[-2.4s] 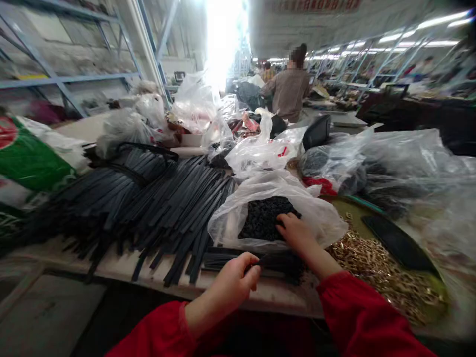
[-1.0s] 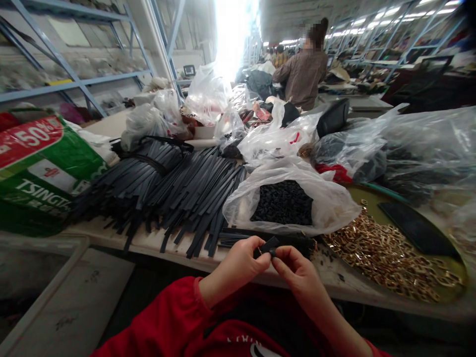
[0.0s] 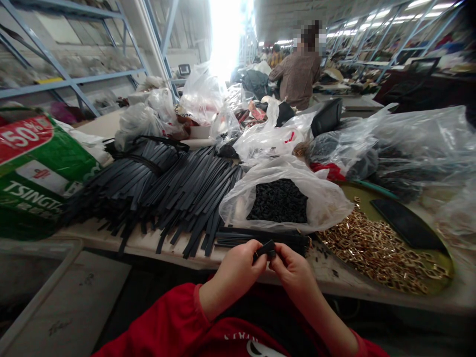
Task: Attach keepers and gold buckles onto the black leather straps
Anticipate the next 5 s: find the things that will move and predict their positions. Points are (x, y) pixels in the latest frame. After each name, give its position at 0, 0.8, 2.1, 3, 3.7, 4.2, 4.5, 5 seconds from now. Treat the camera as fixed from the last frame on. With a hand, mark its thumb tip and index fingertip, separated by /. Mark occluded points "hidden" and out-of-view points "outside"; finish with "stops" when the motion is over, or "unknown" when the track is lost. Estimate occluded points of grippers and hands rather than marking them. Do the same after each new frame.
black leather strap with gold buckle: (264, 249) (262, 256) (264, 261) (264, 267) (269, 268) (271, 267) (268, 275) (263, 270)
small black keeper loop: (271, 255) (270, 254) (271, 258) (271, 267) (268, 270) stops
left hand: (264, 256)/(265, 258) (265, 263)/(265, 267) (267, 267)/(267, 268) (261, 270)/(260, 282) (264, 279)/(272, 264) (261, 268)/(260, 257) (261, 268)/(258, 268) (262, 274)/(270, 271)
right hand: (269, 254)/(264, 254) (269, 262)/(264, 270) (271, 262)/(271, 266) (272, 265)/(272, 265) (280, 260)/(279, 267) (291, 260)/(274, 270) (268, 270)/(264, 265) (272, 262)/(282, 270)

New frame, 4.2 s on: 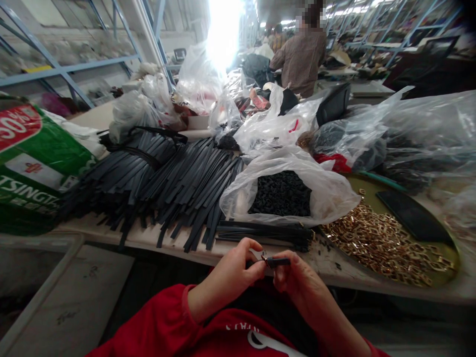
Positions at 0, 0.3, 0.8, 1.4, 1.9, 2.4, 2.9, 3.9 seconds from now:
black leather strap with gold buckle: (274, 262) (270, 269) (266, 264) (270, 279) (269, 281) (268, 290) (276, 283) hidden
left hand: (264, 263)/(262, 252) (264, 263)/(260, 262) (264, 269)/(272, 266) (273, 287)/(278, 277) (270, 287)/(274, 274) (270, 296)/(264, 313) (279, 293)/(274, 301) (212, 185)/(208, 183)
right hand: (295, 255)/(277, 265) (270, 265)/(266, 260) (275, 256)/(285, 264) (273, 278)/(275, 282) (273, 276)/(275, 284) (276, 291)/(268, 285) (281, 289)/(271, 276) (281, 243)/(282, 228)

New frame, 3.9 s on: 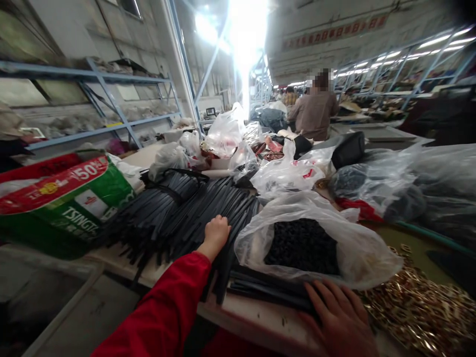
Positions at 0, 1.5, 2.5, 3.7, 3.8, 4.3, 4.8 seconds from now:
black leather strap: hidden hidden hidden (278, 298) (277, 300) (289, 318) (294, 325)
small black keeper loop: hidden hidden hidden hidden (310, 264) (320, 296) (325, 311)

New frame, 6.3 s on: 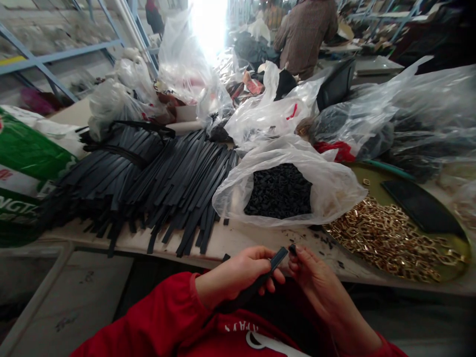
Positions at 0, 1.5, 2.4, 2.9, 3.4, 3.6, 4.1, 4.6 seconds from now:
black leather strap: (266, 271) (295, 271) (294, 253) (262, 252) (265, 257) (267, 258) (273, 266) (274, 263)
gold metal buckle: hidden hidden (307, 260) (272, 264) (272, 269) (274, 270) (278, 277) (276, 276)
left hand: (274, 270)/(285, 265) (290, 276)/(292, 283) (295, 262)/(291, 269) (271, 260)/(269, 268) (269, 266)/(269, 274) (274, 268)/(275, 272) (273, 278)/(272, 285) (270, 272)/(272, 284)
right hand: (295, 249)/(293, 253) (342, 243)/(338, 242) (311, 256)/(312, 263) (274, 271)/(274, 273) (277, 270)/(280, 260) (275, 273)/(273, 251) (277, 284)/(272, 257) (279, 278)/(274, 262)

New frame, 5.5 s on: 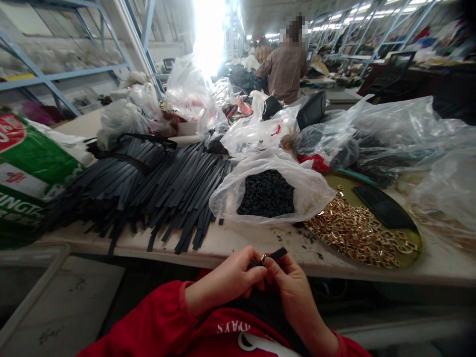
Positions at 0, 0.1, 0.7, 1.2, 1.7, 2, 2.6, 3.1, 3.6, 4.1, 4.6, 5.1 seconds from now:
black leather strap: (269, 260) (269, 258) (263, 253) (262, 256) (262, 256) (262, 248) (252, 225) (242, 219) (228, 214) (240, 216) (250, 228) (253, 237)
gold metal buckle: (263, 259) (260, 259) (255, 254) (253, 256) (254, 256) (253, 248) hidden hidden hidden hidden hidden hidden
small black keeper loop: hidden hidden hidden hidden hidden hidden hidden hidden hidden (250, 216) (260, 225) (263, 232)
left hand: (265, 269)/(265, 272) (268, 269)/(265, 272) (265, 261)/(256, 266) (262, 264)/(256, 269) (259, 262)/(253, 268) (260, 253)/(252, 259) (252, 227)/(252, 233) (246, 217)/(247, 223) (228, 216)/(230, 223) (240, 219)/(243, 227) (250, 232)/(252, 240) (251, 242)/(253, 250)
right hand: (266, 260)/(266, 258) (266, 260)/(266, 265) (262, 259)/(261, 259) (259, 264)/(259, 259) (261, 264)/(263, 263) (259, 253)/(262, 256) (270, 207)/(268, 208) (263, 213)/(268, 216) (244, 207)/(243, 208) (250, 213)/(248, 212) (263, 226)/(257, 218) (265, 231)/(256, 224)

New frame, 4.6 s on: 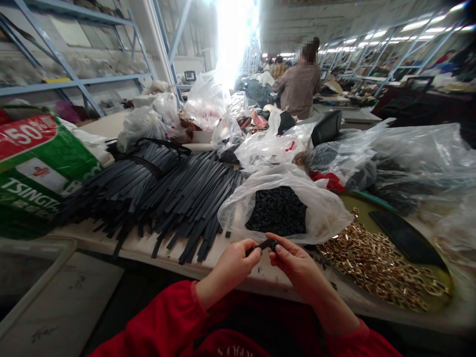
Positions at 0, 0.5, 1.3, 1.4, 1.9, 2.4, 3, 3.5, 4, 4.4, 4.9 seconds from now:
black leather strap: (262, 246) (264, 256) (266, 266) (266, 266) (265, 267) (265, 270) (273, 272) (266, 282) (269, 281) (270, 287) (270, 295)
small black keeper loop: (273, 245) (275, 252) (274, 260) (274, 259) (270, 265) (271, 269) (272, 270) hidden hidden hidden hidden
left hand: (261, 251)/(262, 259) (262, 261)/(263, 270) (265, 271)/(267, 278) (263, 271)/(264, 279) (262, 270)/(261, 280) (269, 274)/(270, 282) (264, 270)/(260, 261) (267, 283)/(264, 277) (272, 290)/(278, 280) (276, 292)/(276, 278) (270, 302)/(263, 319)
right hand: (276, 246)/(269, 236) (278, 252)/(268, 243) (278, 255)/(270, 255) (277, 257)/(269, 254) (270, 266)/(271, 258) (275, 267)/(269, 266) (287, 267)/(273, 271) (274, 278)/(281, 288) (276, 276)/(275, 278) (277, 283)/(277, 287) (277, 291)/(277, 294)

